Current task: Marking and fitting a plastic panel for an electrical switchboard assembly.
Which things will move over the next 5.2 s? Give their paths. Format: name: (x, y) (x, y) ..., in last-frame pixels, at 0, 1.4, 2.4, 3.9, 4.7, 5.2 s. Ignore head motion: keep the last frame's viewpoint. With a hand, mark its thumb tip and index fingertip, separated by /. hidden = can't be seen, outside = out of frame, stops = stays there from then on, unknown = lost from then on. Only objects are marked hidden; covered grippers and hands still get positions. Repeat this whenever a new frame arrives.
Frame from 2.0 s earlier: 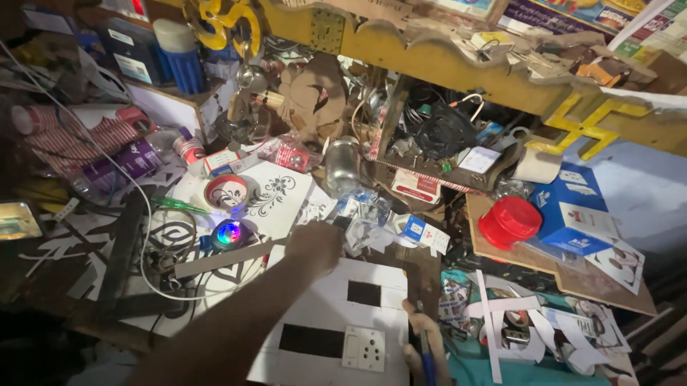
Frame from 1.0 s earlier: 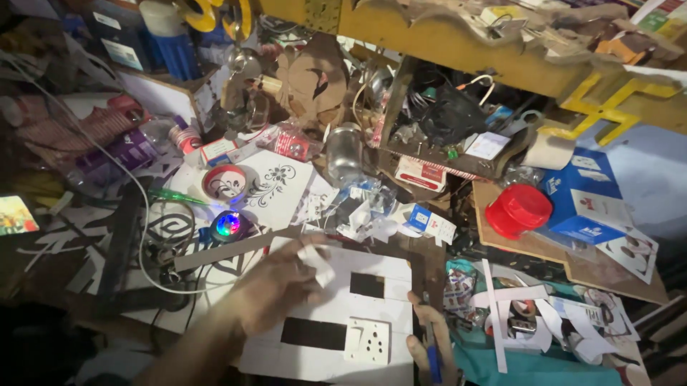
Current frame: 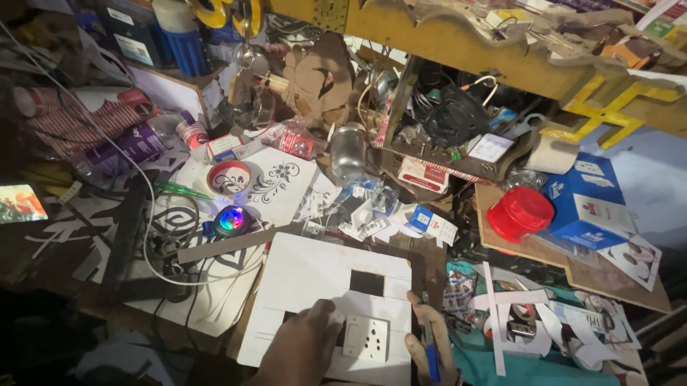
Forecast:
blue-capped pen: (429, 341) (389, 228) (359, 231) (429, 266) (463, 296) (484, 328)
white rocker switch: (336, 325) (331, 341) stops
white rocker switch: hidden hidden (351, 215) (307, 334) (317, 341) (317, 341)
left hand: (336, 325)/(328, 311) (266, 314)/(259, 297) (311, 324)/(301, 312) (294, 326)/(292, 316) (300, 305)/(287, 303) (312, 217)/(317, 197)
right hand: (409, 335)/(418, 308) (382, 241)/(378, 224) (356, 234)/(356, 227) (410, 265)/(404, 261) (459, 281)/(442, 283) (503, 327)/(469, 315)

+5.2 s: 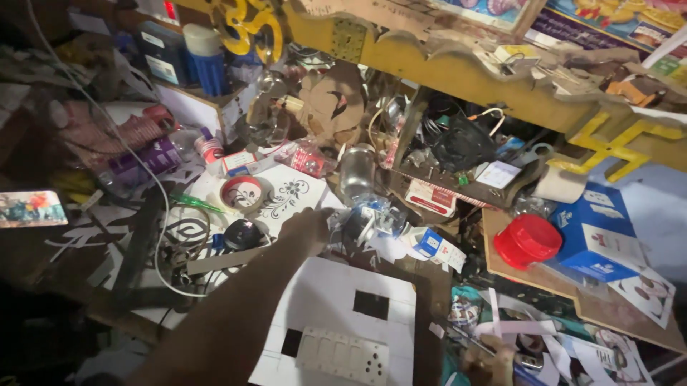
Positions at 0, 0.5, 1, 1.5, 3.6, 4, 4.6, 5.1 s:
blue-capped pen: (494, 354) (491, 364) (487, 348) (467, 334) hidden (432, 383) (432, 367) (433, 369)
red pencil: hidden hidden hidden hidden hidden hidden (394, 284) (376, 340)
white rocker switch: hidden (320, 228) (292, 238) (296, 336) (307, 350) stops
left hand: (324, 233)/(330, 214) (324, 231)/(310, 212) (293, 241)/(296, 225) (295, 352)/(303, 333) (347, 272)/(355, 257) (369, 259)/(370, 258) (384, 289)/(392, 284) (348, 340)/(363, 324)
right hand: (514, 353)/(478, 340) (511, 363)/(485, 365) (500, 344)/(479, 335) (480, 334)/(463, 323) unknown

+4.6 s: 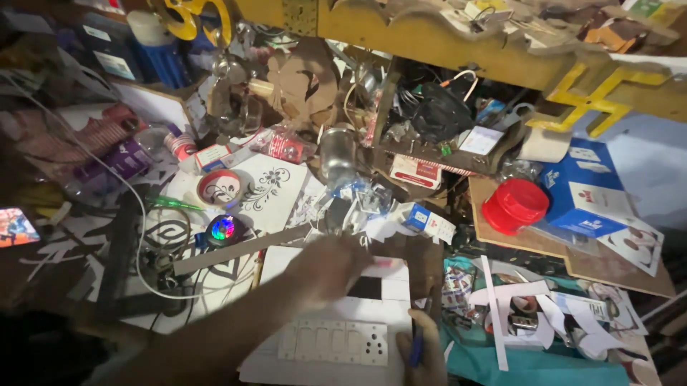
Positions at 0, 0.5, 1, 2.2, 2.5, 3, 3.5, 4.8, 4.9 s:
blue-capped pen: (419, 338) (420, 339) (375, 318) (370, 322) (379, 324) (463, 318) (444, 317) (438, 338) (437, 338)
red pencil: (370, 263) (356, 319) (326, 314) (325, 318) (324, 318) (331, 313) stops
left hand: (358, 270)/(367, 264) (326, 324)/(340, 306) (307, 375)/(297, 290) (306, 373)/(298, 293) (302, 370)/(289, 291) (270, 365)/(256, 317) (266, 360)/(260, 323) (274, 365)/(270, 332) (275, 366)/(271, 332)
right hand: (399, 337)/(411, 315) (401, 336)/(412, 316) (359, 358)/(362, 312) (349, 369)/(355, 320) (358, 364)/(361, 321) (462, 333)/(459, 302) (426, 333)/(461, 300) (443, 341)/(432, 342) (442, 343)/(432, 341)

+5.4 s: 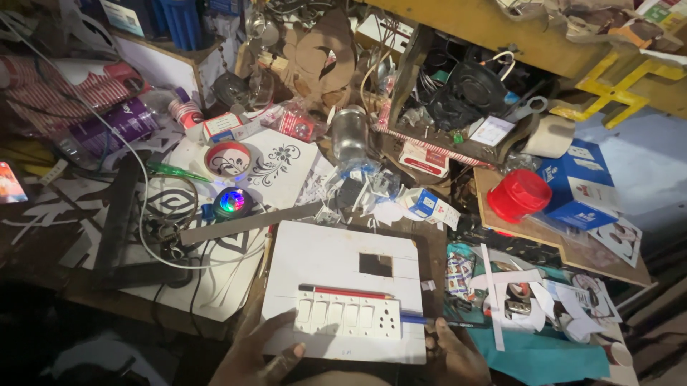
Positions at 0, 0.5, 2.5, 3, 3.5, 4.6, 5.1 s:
blue-capped pen: (442, 323) (442, 303) (245, 272) (458, 309) (445, 321) (423, 264) (235, 294)
left hand: (300, 347)/(293, 316) (290, 341)/(282, 310) (242, 357)/(237, 343) (280, 337)/(276, 317) (292, 341)/(284, 318) (265, 336)/(268, 317) (209, 380)/(209, 361)
right hand: (444, 323)/(433, 317) (450, 307)/(440, 309) (242, 276)/(230, 252) (467, 309)/(447, 310) (448, 321)/(443, 311) (445, 267)/(443, 265) (229, 293)/(209, 267)

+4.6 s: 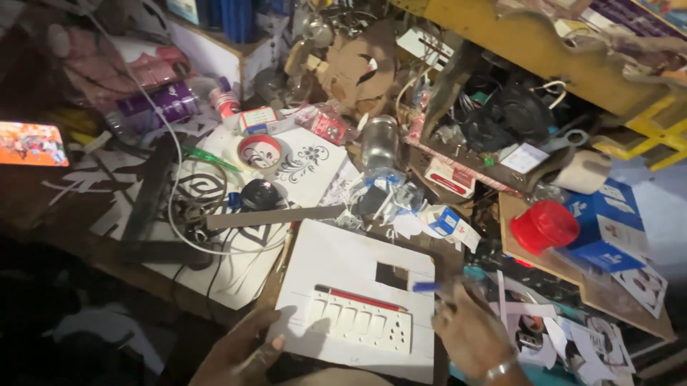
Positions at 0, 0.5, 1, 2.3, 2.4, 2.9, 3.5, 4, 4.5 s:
blue-capped pen: (442, 286) (257, 287) (245, 293) (364, 251) (368, 261) (354, 279) (338, 287) (341, 315) (331, 323)
left hand: (278, 333)/(281, 315) (214, 368)/(216, 349) outside/(210, 364) (302, 304)/(274, 264) (311, 307)/(281, 258) (310, 315)/(279, 258) stops
right hand: (465, 293)/(463, 291) (253, 285)/(235, 257) (256, 302)/(226, 284) (346, 266)/(336, 259) (350, 273)/(346, 265) (336, 289)/(335, 285) (321, 298)/(323, 292) (325, 324)/(327, 318) (314, 335)/(314, 327)

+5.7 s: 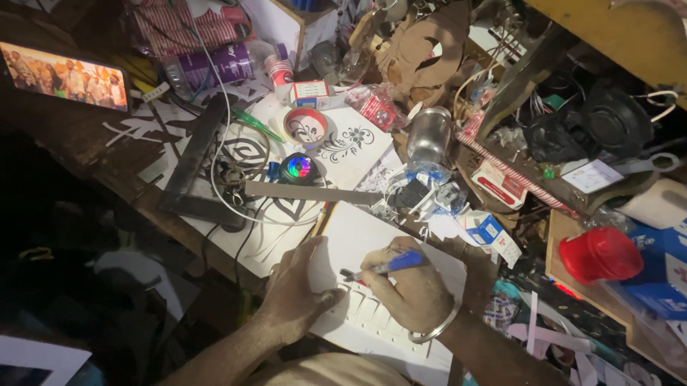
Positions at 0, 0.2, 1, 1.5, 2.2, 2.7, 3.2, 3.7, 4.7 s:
blue-capped pen: (386, 267) (382, 267) (404, 269) (400, 276) (395, 275) (411, 294) (390, 317) (386, 329) (416, 288)
left hand: (341, 295)/(320, 233) (340, 296)/(318, 234) (339, 296)/(318, 236) (358, 303)/(336, 230) (358, 306)/(343, 240) (357, 306)/(342, 239) (357, 306)/(342, 240) (356, 305)/(341, 240) (376, 315)/(360, 255)
right hand: (368, 276)/(367, 272) (362, 276)/(362, 272) (384, 277)/(383, 272) (384, 283)/(384, 278) (376, 283)/(375, 276) (391, 298)/(390, 297) (368, 323)/(369, 313) (361, 334)/(365, 322) (397, 293)/(398, 285)

